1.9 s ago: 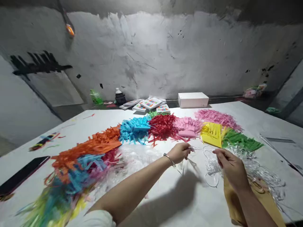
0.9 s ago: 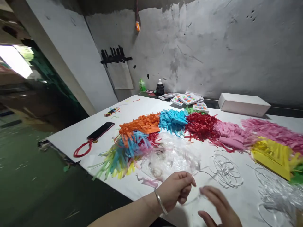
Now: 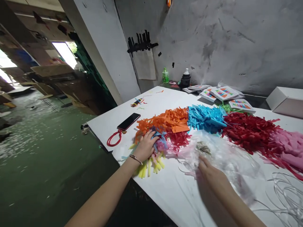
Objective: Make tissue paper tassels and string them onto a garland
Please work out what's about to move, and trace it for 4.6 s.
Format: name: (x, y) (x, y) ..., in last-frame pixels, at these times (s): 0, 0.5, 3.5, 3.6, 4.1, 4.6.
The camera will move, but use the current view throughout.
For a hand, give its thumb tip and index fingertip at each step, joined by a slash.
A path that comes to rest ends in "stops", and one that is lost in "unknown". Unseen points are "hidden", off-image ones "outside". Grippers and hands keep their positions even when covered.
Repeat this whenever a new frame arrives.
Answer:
white string with needle: (285, 199) (285, 199) hidden hidden outside outside
clear plastic bag: (223, 163) (238, 163) stops
light green paper tassel: (137, 154) (137, 154) (151, 132) (156, 136) (188, 173) (188, 173)
light blue paper tassel: (159, 140) (159, 136) (196, 144) stops
orange paper tassel: (144, 128) (144, 128) (164, 136) (167, 138) (173, 146) (173, 146)
left hand: (151, 145)/(159, 138) (159, 146)/(161, 132) (153, 120)/(154, 120) (164, 126)/(164, 125) (222, 177)/(225, 173) outside
right hand: (207, 171)/(199, 168) (217, 180)/(209, 182) unknown

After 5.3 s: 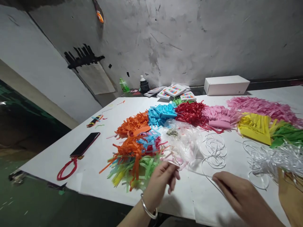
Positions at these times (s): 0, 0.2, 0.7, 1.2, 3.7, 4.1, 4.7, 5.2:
white string with needle: (214, 151) (215, 152) (217, 156) (217, 154) (206, 151) (209, 151) (212, 151) (213, 149)
light green paper tassel: (148, 169) (148, 169) (148, 169) (148, 169) (153, 171) (163, 175) (165, 176) (192, 163)
left hand: (175, 163)/(176, 169) (151, 153)/(153, 156) (207, 188)/(206, 201) (205, 204)/(209, 217) (158, 174)/(160, 179) (168, 177)/(166, 176) (172, 179)/(168, 171) (150, 159)/(150, 155)
right hand: (217, 180)/(214, 183) (238, 182)/(236, 188) (229, 193)/(228, 201) (225, 188)/(223, 192) (179, 175)/(176, 168) (189, 178)/(185, 175) (196, 178)/(192, 174) (206, 166)/(202, 164)

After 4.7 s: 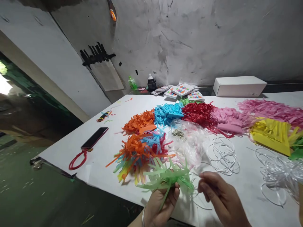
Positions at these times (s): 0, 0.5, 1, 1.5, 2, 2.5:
light green paper tassel: (169, 177) (199, 168) (186, 200) (186, 197) (185, 197) (185, 189)
left hand: (176, 182)/(173, 173) (156, 159)/(156, 155) (196, 182)/(199, 185) (194, 179)/(196, 180) (193, 180)/(195, 181) (188, 185)/(196, 181)
right hand: (204, 185)/(199, 179) (214, 172)/(210, 170) (210, 182)/(206, 182) (202, 189)/(200, 198) (202, 188)/(200, 197) (200, 186)/(202, 199)

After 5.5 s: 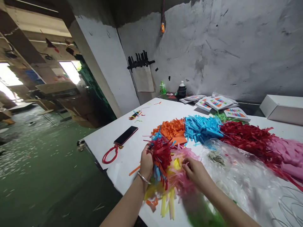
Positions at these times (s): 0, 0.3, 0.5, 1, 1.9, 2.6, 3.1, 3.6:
white string with needle: (291, 208) (294, 210) (296, 212) outside outside stops
light green paper tassel: (208, 214) (208, 217) (207, 218) outside outside outside stops
yellow paper tassel: (175, 167) (178, 172) (180, 176) outside outside outside outside outside
red paper tassel: (161, 153) (163, 154) (162, 156) (180, 157) stops
light blue paper tassel: (157, 158) (158, 158) (156, 157) (172, 159) stops
orange paper tassel: (149, 177) (151, 179) (154, 179) (159, 164) stops
left hand: (158, 149)/(156, 142) (159, 150)/(158, 143) (159, 148)/(159, 142) (210, 208)/(209, 199) (237, 226)/outside outside outside outside

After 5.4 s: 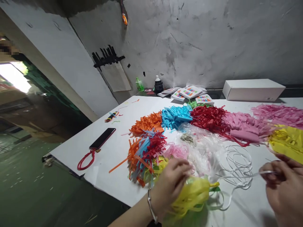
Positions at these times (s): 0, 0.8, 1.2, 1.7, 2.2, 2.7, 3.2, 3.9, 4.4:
pink paper tassel: (176, 153) (194, 169) (195, 177) (198, 192) (197, 197) (197, 193) (194, 191) (195, 183) (194, 185)
left hand: (186, 175)/(194, 169) (191, 182)/(189, 187) (178, 165)/(182, 170) (199, 176)/(203, 172) (200, 178)/(201, 171) (196, 180)/(205, 170) (195, 178)/(197, 169) (197, 185)/(199, 166) (202, 186)/(203, 172)

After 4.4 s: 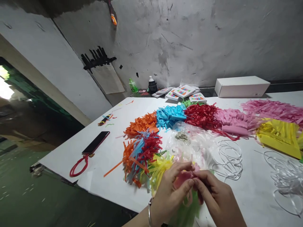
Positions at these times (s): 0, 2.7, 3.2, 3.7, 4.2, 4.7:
white string with needle: (229, 161) (226, 154) (226, 154) (228, 153) stops
pink paper tassel: (185, 180) (269, 163) stops
red paper tassel: (151, 146) (166, 157) (189, 187) (180, 196) stops
right hand: (195, 180)/(192, 183) (178, 172)/(176, 180) (191, 181)/(192, 193) (197, 189)/(191, 187) (198, 186)/(193, 187) (198, 188)/(195, 187)

